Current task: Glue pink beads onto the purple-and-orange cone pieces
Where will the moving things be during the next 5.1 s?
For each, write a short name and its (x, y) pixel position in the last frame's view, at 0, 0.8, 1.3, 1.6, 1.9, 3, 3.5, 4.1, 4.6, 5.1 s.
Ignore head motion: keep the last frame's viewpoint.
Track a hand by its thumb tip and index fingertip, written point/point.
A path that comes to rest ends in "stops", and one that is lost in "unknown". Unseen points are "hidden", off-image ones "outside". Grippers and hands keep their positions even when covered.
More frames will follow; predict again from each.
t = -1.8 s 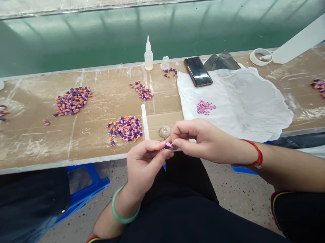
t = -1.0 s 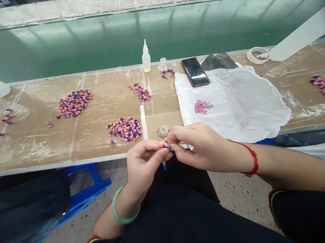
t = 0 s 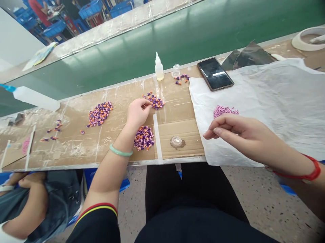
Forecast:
purple-and-orange cone piece: hidden (157, 108) (165, 141) (172, 156) (175, 158) (209, 153) hidden hidden (181, 152) (168, 153)
tiny pink bead: hidden hidden hidden hidden hidden hidden hidden hidden (198, 152) (184, 146)
left hand: (148, 107)/(151, 107) (160, 110)/(156, 106) (168, 141)/(165, 141) (177, 153)/(170, 156) (178, 157)/(175, 160) (213, 146)/(208, 152) (217, 154)/(200, 160) (201, 153)/(201, 163) (184, 152)/(181, 154) (173, 155)/(168, 155)
right hand: (212, 130)/(211, 134) (250, 117)/(246, 120) (232, 121)/(230, 123) (232, 122)/(231, 123) (231, 121)/(231, 123) (220, 148)/(213, 149) (211, 156)/(216, 160) (212, 157)/(213, 163) (201, 149)/(205, 156) (180, 138)/(184, 140)

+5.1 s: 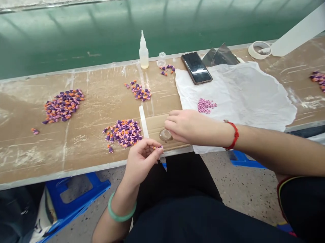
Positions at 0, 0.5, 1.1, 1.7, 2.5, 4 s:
purple-and-orange cone piece: (160, 147) (159, 145) (166, 152) (166, 152) (140, 142) hidden
tiny pink bead: (179, 139) (166, 135) (171, 150) hidden hidden hidden
left hand: (165, 149)/(160, 149) (165, 148)/(157, 147) (169, 157)/(163, 155) (169, 156)/(164, 157) (146, 144)/(139, 142) (154, 114)/(149, 112)
right hand: (170, 131)/(174, 133) (168, 134)/(173, 138) (171, 148)/(180, 155) (174, 151)/(177, 159) (182, 134)/(180, 138) (231, 111)/(224, 115)

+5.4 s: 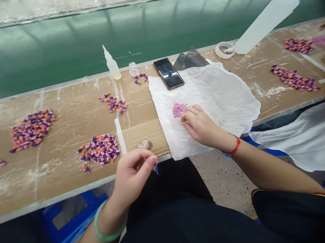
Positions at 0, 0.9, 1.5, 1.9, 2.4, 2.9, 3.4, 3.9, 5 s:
purple-and-orange cone piece: (155, 163) (167, 158) (143, 160) (136, 164) (132, 164) (125, 171) (127, 172) (124, 175) hidden
tiny pink bead: hidden (171, 151) (156, 151) (147, 147) (138, 144) (130, 167) (132, 170) hidden hidden
left hand: (154, 155)/(156, 165) (170, 153)/(166, 160) (143, 157)/(142, 159) (139, 165)/(138, 164) (136, 167)/(134, 165) (128, 177)/(126, 171) (131, 177)/(124, 174) (127, 179)/(121, 178) (104, 127)/(106, 127)
right hand: (183, 122)/(183, 127) (174, 148)/(177, 154) (161, 148)/(165, 156) (147, 141)/(152, 144) (142, 145)/(147, 147) (129, 168)/(139, 170) (131, 172)/(139, 175) (132, 171)/(135, 179) (171, 122)/(170, 126)

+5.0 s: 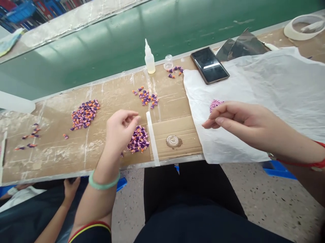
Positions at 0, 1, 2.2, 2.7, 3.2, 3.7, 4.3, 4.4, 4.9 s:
purple-and-orange cone piece: hidden (156, 124) (183, 164) (205, 165) (189, 176) (179, 181) hidden hidden hidden
tiny pink bead: hidden hidden hidden (208, 158) hidden hidden hidden (172, 174) (175, 161)
left hand: (139, 118)/(140, 118) (162, 125)/(155, 123) (183, 159)/(184, 165) (207, 160)/(207, 166) (192, 175)/(190, 178) (186, 180)/(178, 177) (171, 179)/(172, 182) (169, 179)/(171, 182) (165, 177)/(166, 182)
right hand: (213, 120)/(210, 124) (238, 114)/(235, 117) (226, 115)/(227, 121) (212, 154)/(215, 163) (190, 174)/(196, 178) (185, 184)/(180, 188) (174, 173)/(180, 177) (169, 177)/(177, 177) (165, 178)/(171, 180)

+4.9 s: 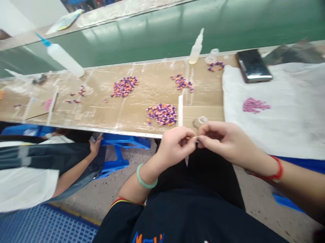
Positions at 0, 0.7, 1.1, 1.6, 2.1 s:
purple-and-orange cone piece: hidden (190, 133) (190, 132) (193, 128) (205, 136)
tiny pink bead: (205, 131) (211, 121) (211, 125) (210, 129) (209, 136)
left hand: (195, 139)/(193, 145) (195, 133)/(187, 134) (195, 134)/(189, 134) (198, 131)/(191, 129) (208, 141)/(202, 137)
right hand: (196, 139)/(199, 143) (215, 124)/(219, 126) (209, 119)/(214, 121) (205, 124)/(208, 127) (211, 138)/(213, 141)

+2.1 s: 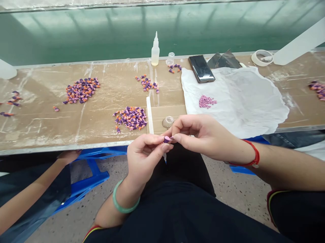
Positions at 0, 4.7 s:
left hand: (170, 145)/(164, 142) (156, 153)/(138, 142)

